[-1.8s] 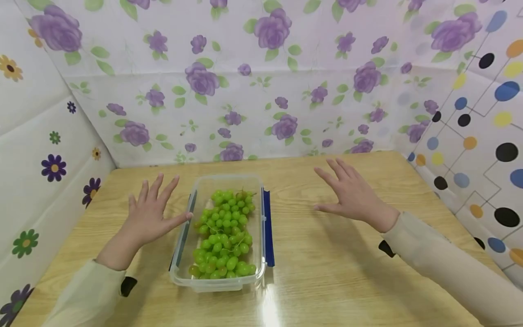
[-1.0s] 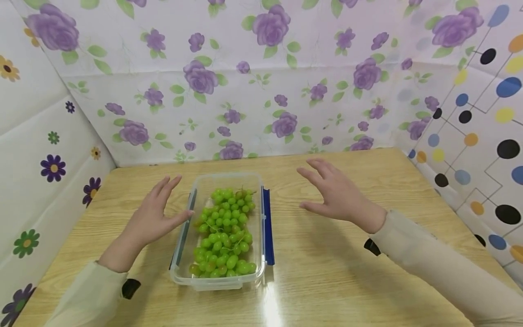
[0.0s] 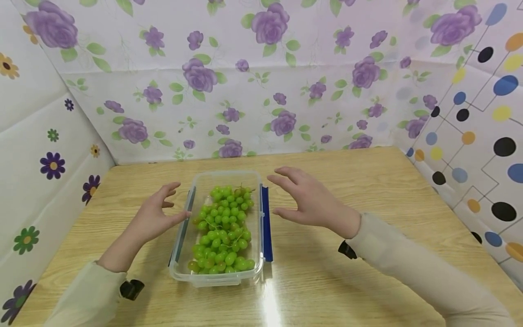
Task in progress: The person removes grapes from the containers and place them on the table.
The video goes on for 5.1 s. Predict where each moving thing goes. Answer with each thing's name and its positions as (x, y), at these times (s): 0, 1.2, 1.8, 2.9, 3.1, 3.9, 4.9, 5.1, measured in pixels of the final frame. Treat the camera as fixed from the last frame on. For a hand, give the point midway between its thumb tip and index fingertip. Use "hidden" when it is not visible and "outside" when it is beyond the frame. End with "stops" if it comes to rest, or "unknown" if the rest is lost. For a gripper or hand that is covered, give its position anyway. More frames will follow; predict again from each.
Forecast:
right hand: (268, 193) (235, 208) (225, 220) (220, 232) (221, 232) (219, 231) (218, 238) (218, 237)

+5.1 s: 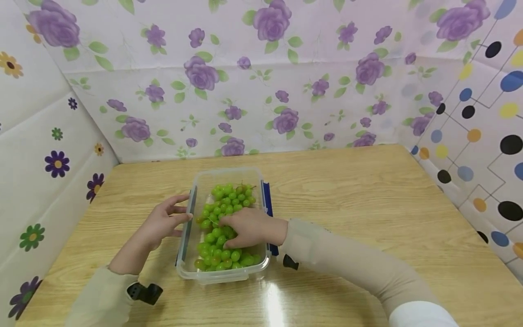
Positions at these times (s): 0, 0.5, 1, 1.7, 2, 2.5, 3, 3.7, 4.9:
right hand: (220, 235) (223, 237) (227, 235) (226, 235) (229, 236) (229, 234) (231, 231) (231, 227) (230, 221)

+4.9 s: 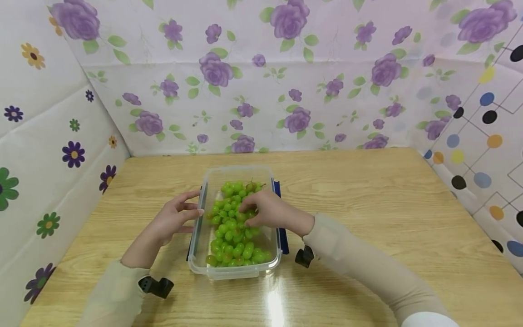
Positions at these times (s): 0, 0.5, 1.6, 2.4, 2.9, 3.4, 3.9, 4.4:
bunch of green grapes: (238, 232) (237, 228) (243, 220) (250, 216) (257, 213) (265, 206) (275, 190) (287, 180)
right hand: (240, 218) (238, 212) (244, 205) (250, 197) (257, 194) (267, 185) (278, 172) (292, 161)

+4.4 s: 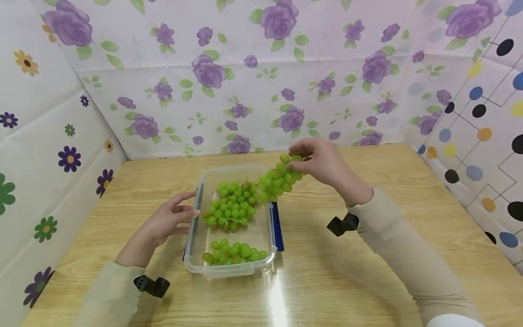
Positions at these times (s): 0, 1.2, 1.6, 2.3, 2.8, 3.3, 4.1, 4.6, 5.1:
bunch of green grapes: (279, 178) (300, 175) (297, 177) (294, 182) (292, 184) (293, 183) (300, 185) (299, 188) (301, 190)
right hand: (284, 159) (304, 157) (299, 158) (295, 164) (293, 168) (296, 169) (304, 173) (305, 178) (307, 184)

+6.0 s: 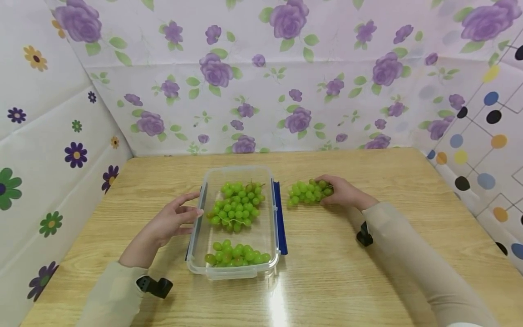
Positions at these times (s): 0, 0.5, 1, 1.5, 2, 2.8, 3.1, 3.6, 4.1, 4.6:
right hand: (313, 191) (315, 190) (315, 188) (309, 191) (298, 195) (266, 214) (255, 224) (237, 234) (226, 240) (224, 245)

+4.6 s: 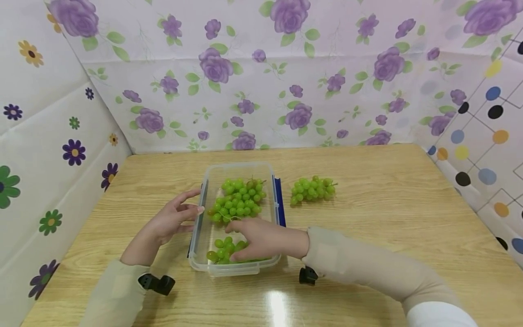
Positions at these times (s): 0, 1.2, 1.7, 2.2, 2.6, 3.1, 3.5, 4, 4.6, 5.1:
bunch of green grapes: (239, 252) (240, 252) (240, 252) (238, 253) (236, 252) (233, 252) (233, 252) (233, 251) (229, 250) (228, 247)
right hand: (225, 242) (226, 248) (232, 252) (231, 252) (229, 251) (227, 250) (226, 250) (226, 249) (225, 246) (225, 244)

